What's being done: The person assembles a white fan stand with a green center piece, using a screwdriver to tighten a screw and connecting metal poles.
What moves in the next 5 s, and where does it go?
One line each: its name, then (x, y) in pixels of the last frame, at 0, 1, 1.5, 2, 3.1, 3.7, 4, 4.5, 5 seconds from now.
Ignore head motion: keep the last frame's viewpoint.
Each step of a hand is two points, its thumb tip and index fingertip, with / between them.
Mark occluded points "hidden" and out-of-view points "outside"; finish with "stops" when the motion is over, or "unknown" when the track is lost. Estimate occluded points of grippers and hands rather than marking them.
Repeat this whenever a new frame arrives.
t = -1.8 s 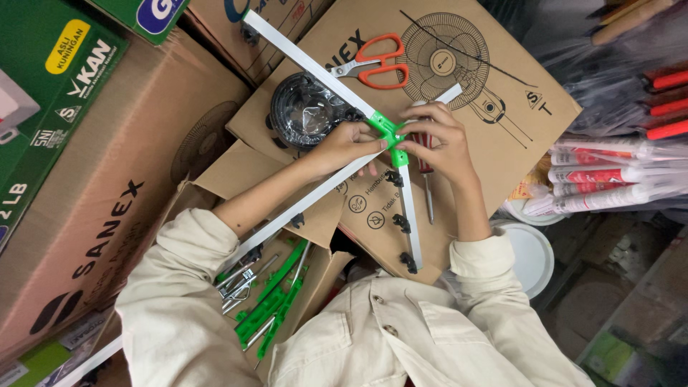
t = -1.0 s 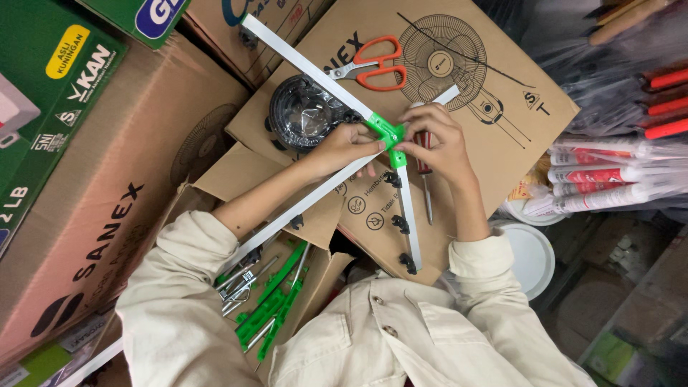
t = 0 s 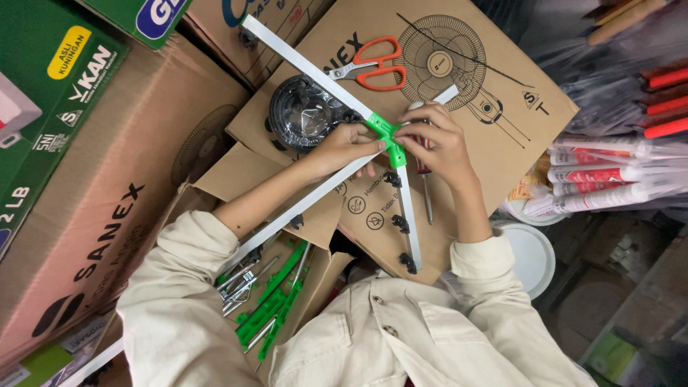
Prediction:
white metal pole assembly with green center piece: (391, 137) (389, 138) (388, 139) (389, 138) (393, 137) (390, 141) (403, 152) (403, 151) (405, 157)
left hand: (382, 145)/(385, 144) (378, 139)/(384, 144) (370, 123)/(383, 140) (369, 123)/(382, 139) (374, 124)/(380, 140) (367, 126)/(370, 129) (383, 135)/(384, 138) (379, 135)/(378, 132) (382, 147)/(380, 137)
right hand: (398, 142)/(400, 133) (398, 140)/(399, 133) (397, 142)/(397, 134) (394, 140)/(400, 131) (403, 156)/(402, 169) (399, 165)/(390, 166) (410, 176)/(402, 174) (417, 172)/(403, 167) (409, 186)/(403, 174)

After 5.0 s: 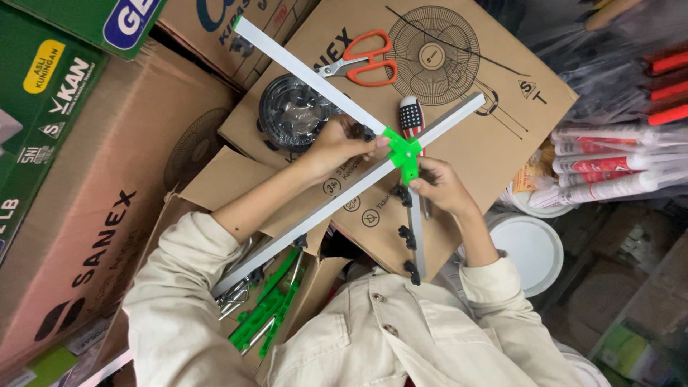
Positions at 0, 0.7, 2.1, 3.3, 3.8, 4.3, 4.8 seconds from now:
right hand: (410, 182)/(404, 171) (410, 184)/(405, 176) (408, 156)/(407, 146) (406, 161)/(415, 147) (402, 153)/(407, 144) (409, 155)/(410, 147) (407, 154)/(410, 148)

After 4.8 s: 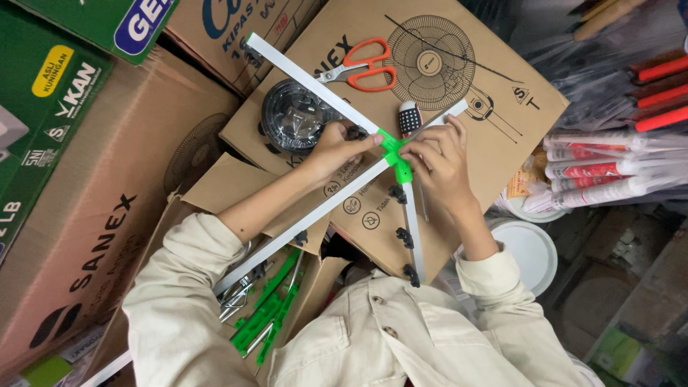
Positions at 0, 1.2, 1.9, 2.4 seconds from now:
right hand: (405, 157)/(408, 150) (403, 148)/(407, 139) (405, 143)/(409, 137) (422, 139)/(425, 119)

